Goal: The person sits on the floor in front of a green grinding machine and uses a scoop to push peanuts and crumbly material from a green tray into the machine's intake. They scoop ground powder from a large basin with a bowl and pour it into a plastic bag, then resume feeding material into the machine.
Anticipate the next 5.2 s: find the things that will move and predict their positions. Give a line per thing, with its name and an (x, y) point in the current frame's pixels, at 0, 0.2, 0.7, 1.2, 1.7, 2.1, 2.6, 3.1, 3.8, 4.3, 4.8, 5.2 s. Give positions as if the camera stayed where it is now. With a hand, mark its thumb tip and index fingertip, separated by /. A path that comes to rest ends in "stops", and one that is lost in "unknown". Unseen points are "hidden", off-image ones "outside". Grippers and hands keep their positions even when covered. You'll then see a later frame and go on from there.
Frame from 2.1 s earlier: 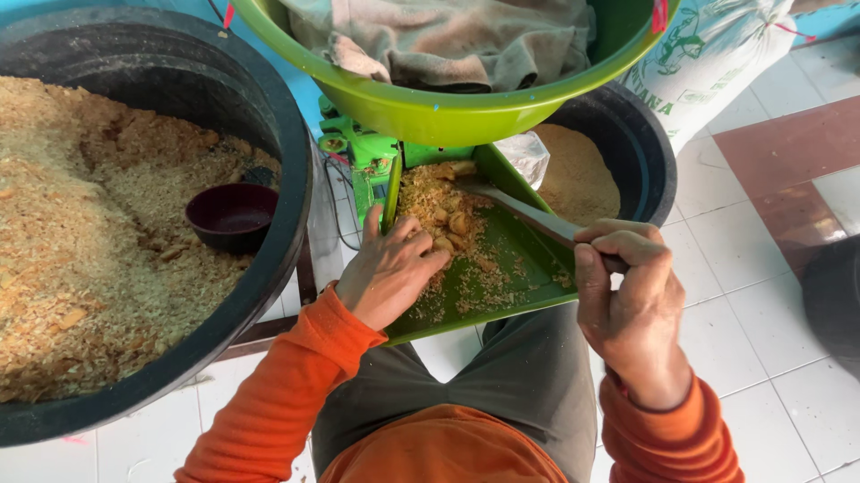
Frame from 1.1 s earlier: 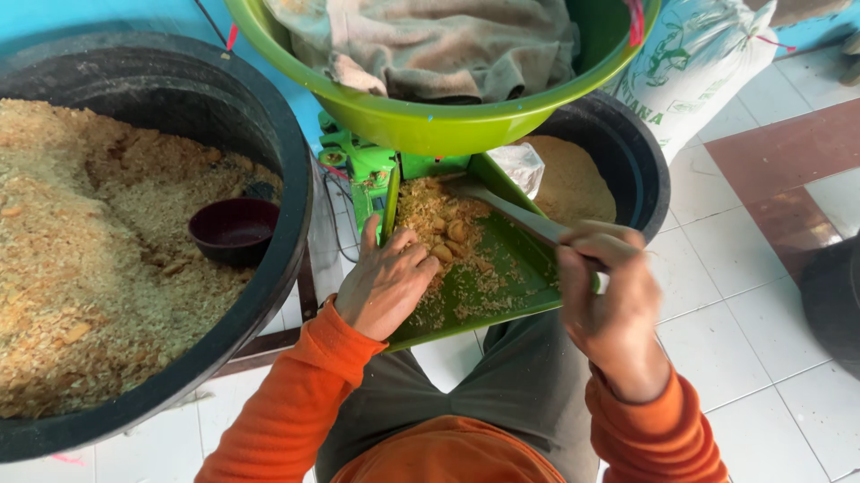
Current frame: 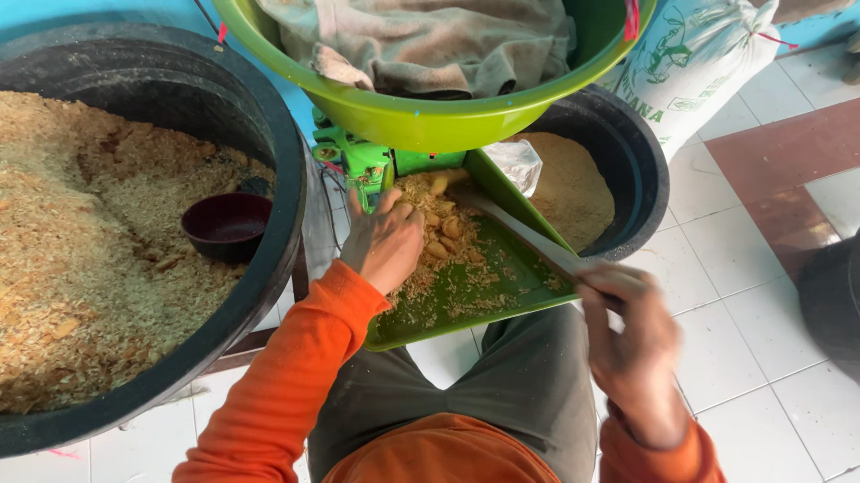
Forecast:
wooden spatula: (535, 243) (534, 248) (528, 254) (481, 226) (529, 251) (498, 229) (562, 284) (540, 261) (519, 246) (522, 241) (499, 229) (525, 247)
left hand: (412, 235)/(408, 233) (416, 255)/(407, 245) (403, 277)/(395, 274) (406, 272)/(396, 271) (413, 283)/(402, 276) (386, 291)/(395, 290) (420, 223)/(417, 215) (413, 255)/(407, 236) stops
right hand: (585, 295)/(603, 287) (589, 283)/(609, 279) (577, 287)/(604, 285) (504, 280)/(514, 271) (582, 303)/(596, 295) (536, 277)/(545, 269) (624, 328)/(641, 321) (588, 285)/(612, 282) (555, 277)/(569, 271) (561, 268)/(574, 265) (541, 275)/(553, 267) (587, 299)/(605, 296)

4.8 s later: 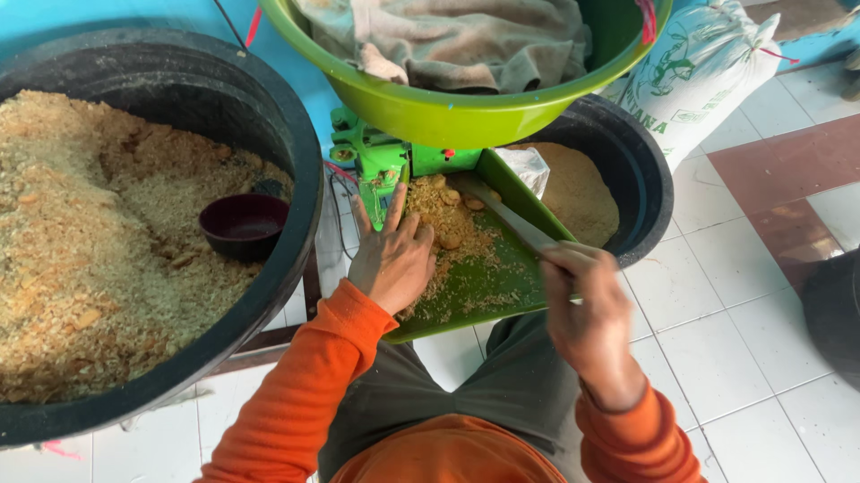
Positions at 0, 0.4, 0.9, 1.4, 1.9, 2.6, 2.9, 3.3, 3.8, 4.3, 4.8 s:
wooden spatula: (516, 224) (542, 242) (518, 232) (530, 233) (545, 254) (537, 242) (510, 230) (539, 242) (502, 219) (568, 261) (563, 246)
left hand: (427, 256)/(422, 236) (429, 254)/(425, 234) (430, 256)/(423, 233) (431, 259)/(423, 239) (431, 260)/(423, 241) (432, 260)/(424, 237) (430, 260)/(424, 240) (439, 262)/(430, 246) (436, 261)/(426, 243) (434, 212)/(441, 212) (410, 213)/(421, 207)
right hand: (557, 270)/(569, 261) (602, 293)/(621, 289) (553, 279)/(564, 274) (566, 274)/(576, 265) (582, 294)/(597, 290) (572, 279)/(588, 276) (534, 277)/(545, 269) (582, 291)/(591, 281) (520, 260)/(517, 237) (628, 326)/(627, 301) (608, 289)/(604, 266)

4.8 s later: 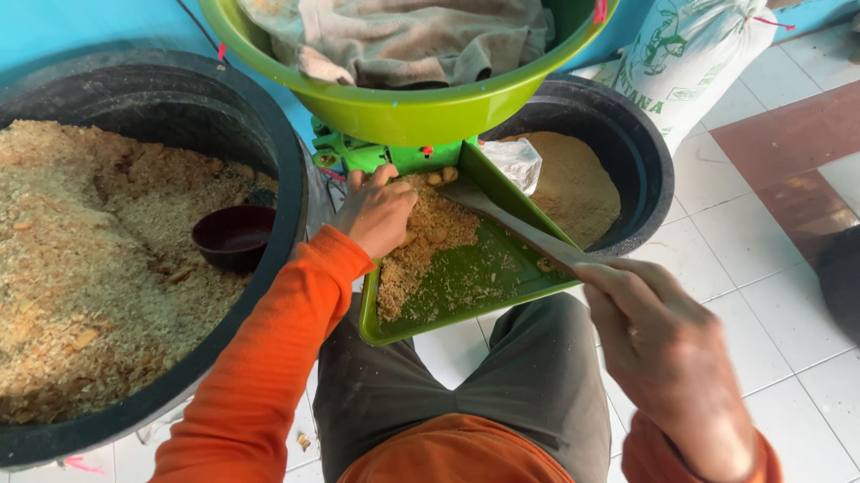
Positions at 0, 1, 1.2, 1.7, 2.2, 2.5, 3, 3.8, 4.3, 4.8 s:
wooden spatula: (535, 237) (526, 239) (508, 229) (504, 217) (519, 252) (494, 236) (506, 220) (495, 220) (548, 236) (502, 243)
left hand: (395, 214)/(407, 207) (397, 225)/(406, 227) (401, 220)/(408, 226) (406, 218)/(422, 207) (411, 231)/(428, 231) (411, 242)/(421, 239) (417, 247)/(437, 234) (421, 238)/(404, 231) (422, 231)/(399, 230) (418, 253)/(401, 255)
right hand: (582, 278)/(577, 255) (548, 274)/(549, 251) (534, 272)/(534, 247) (543, 268)/(537, 244) (555, 302)/(551, 274) (521, 275)/(519, 248) (540, 263)/(535, 238) (531, 267)/(524, 246) (615, 299)/(603, 271) (545, 295)/(537, 267)

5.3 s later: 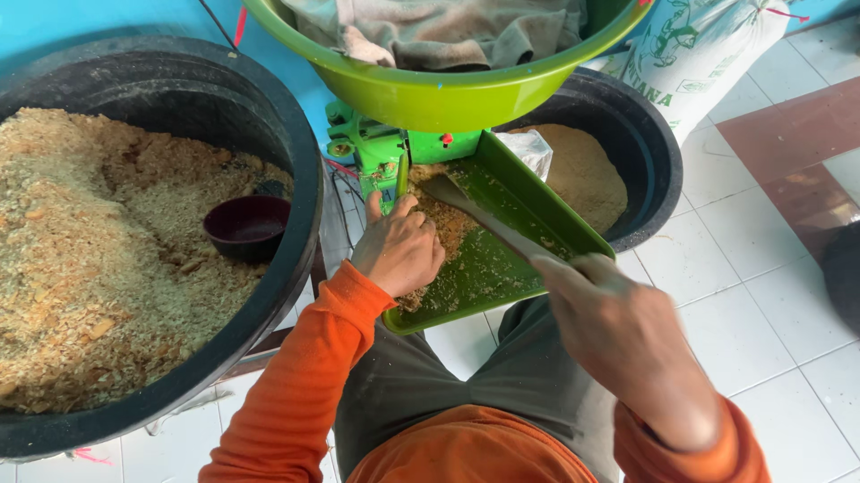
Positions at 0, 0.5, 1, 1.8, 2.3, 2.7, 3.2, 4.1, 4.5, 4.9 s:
wooden spatula: (508, 235) (498, 216) (513, 210) (568, 232) (647, 242) (635, 258) (648, 255) (634, 257) (643, 256) (646, 279)
pile of peanuts and crumbs: (446, 219) (446, 214) (445, 209) (443, 200) (440, 195) (440, 195) (440, 195) (444, 187) (457, 185) (446, 187)
left hand: (436, 242)/(418, 243) (435, 246)/(419, 249) (438, 247)/(421, 245) (439, 244)/(453, 224) (514, 273)/(545, 243) (565, 283)/(596, 268) (465, 299)/(499, 259) (414, 245)/(413, 230) (429, 239)/(422, 235) (429, 227)/(424, 232)
right hand: (550, 281)/(537, 253) (532, 268)/(520, 234) (545, 252)/(527, 216) (630, 286)/(613, 257) (794, 351)/(784, 310) (778, 349)/(763, 315) (786, 356)/(777, 303) (759, 335)/(749, 295) (756, 341)/(744, 307) (729, 341)/(718, 312)

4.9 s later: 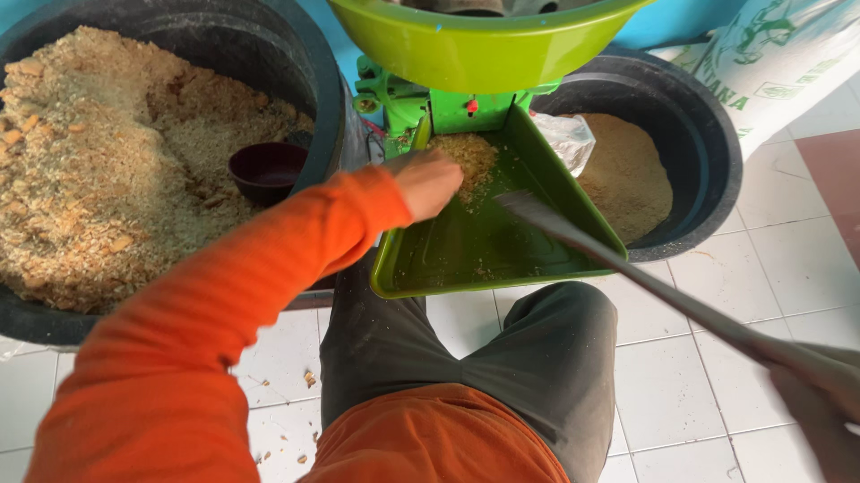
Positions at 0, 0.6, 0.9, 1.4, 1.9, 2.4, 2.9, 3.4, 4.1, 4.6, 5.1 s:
wooden spatula: (658, 288) (536, 206) (535, 209) (494, 211) (482, 210) (497, 249) (471, 207) (534, 268) (518, 239) (588, 257) (625, 239)
pile of peanuts and crumbs: (466, 160) (455, 162) (434, 158) (434, 162) (427, 166) (414, 155) (419, 171) (456, 159) (485, 142) (457, 157) (457, 157)
left hand: (442, 198)/(437, 203) (431, 198)/(427, 192) (427, 198)/(424, 195) (430, 206)/(430, 197) (433, 206)/(427, 204) (433, 232)/(423, 221) (428, 232)/(419, 220) (428, 166)/(421, 172) (429, 192)/(440, 183) (423, 236)/(424, 235) (490, 275)/(492, 233)
right hand: (736, 370)/(731, 337) (561, 261)/(560, 235) (561, 256)/(559, 229) (528, 273)/(533, 249) (503, 271)/(503, 241) (564, 343)/(553, 298) (489, 267)/(489, 241) (586, 355)/(585, 313) (540, 294)/(541, 265) (622, 320)/(624, 290) (708, 335)/(710, 295)

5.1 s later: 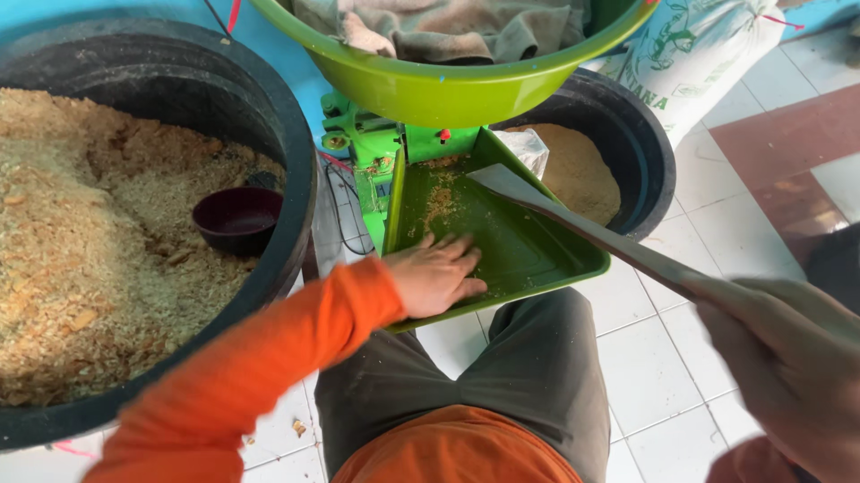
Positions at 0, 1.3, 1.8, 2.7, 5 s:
wooden spatula: (611, 243) (606, 294) (517, 240) (491, 230) hidden
maroon bowl: (238, 219) (238, 219) (238, 219) (238, 219) (224, 191)
pile of peanuts and crumbs: (439, 195) (453, 161) (445, 175) (415, 171) hidden
left hand: (482, 291)/(475, 251) (427, 181)/(440, 178) (375, 207)/(388, 175) (137, 140)/(81, 147) (253, 211)/(243, 167)
right hand: (700, 319)/(694, 283) (718, 370)/(704, 339) (537, 272)/(532, 243) (558, 271)/(553, 251) unknown

